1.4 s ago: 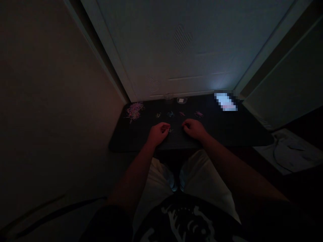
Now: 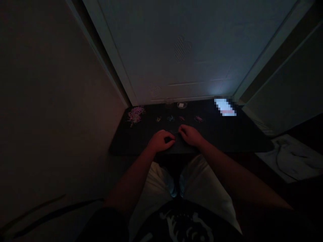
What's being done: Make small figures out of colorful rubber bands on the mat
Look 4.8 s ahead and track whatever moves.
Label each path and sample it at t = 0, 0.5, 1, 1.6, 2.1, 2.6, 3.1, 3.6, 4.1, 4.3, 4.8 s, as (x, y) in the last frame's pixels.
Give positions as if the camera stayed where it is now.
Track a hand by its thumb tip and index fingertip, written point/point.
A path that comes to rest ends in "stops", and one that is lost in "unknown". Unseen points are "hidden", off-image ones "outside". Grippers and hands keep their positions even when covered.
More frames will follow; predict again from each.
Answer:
left hand: (174, 142)/(175, 140) (175, 143)/(176, 132) (167, 145)/(173, 134) (172, 137)/(172, 138) (175, 137)/(176, 138) (171, 139)/(172, 136) (176, 139)/(177, 140) (177, 139)/(178, 140) (170, 135)/(171, 136) (171, 140)/(172, 139) (172, 131)/(172, 131)
right hand: (180, 132)/(179, 133) (180, 131)/(179, 131) (181, 130)/(180, 131) (181, 131)/(180, 131) (181, 131)/(180, 131) (181, 130)/(180, 131) (181, 130)/(180, 131) (181, 130)/(180, 131) (182, 130)/(180, 131) (181, 130)/(180, 131) (173, 130)/(173, 131)

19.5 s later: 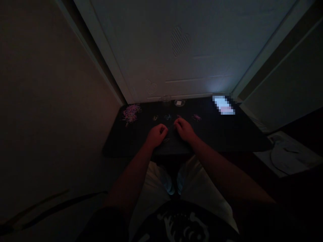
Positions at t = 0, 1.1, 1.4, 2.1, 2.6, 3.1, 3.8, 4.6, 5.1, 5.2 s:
left hand: (167, 130)/(167, 132) (167, 131)/(167, 132) (167, 130)/(166, 132) (167, 131)/(166, 132) (167, 131)/(166, 132) (166, 131)/(166, 132) (172, 125)/(172, 125) (164, 116)/(164, 113) (161, 138)/(162, 135) (161, 140)/(162, 137)

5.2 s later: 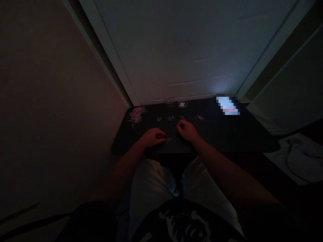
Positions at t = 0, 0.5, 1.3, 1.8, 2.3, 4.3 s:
small thin rubber band: (168, 139) (166, 137) (169, 128) (172, 129) stops
left hand: (165, 140)/(166, 137) (164, 137)/(164, 138) (168, 130)/(168, 128) (172, 130)/(170, 129) (172, 131)/(172, 129) (171, 131)/(172, 131)

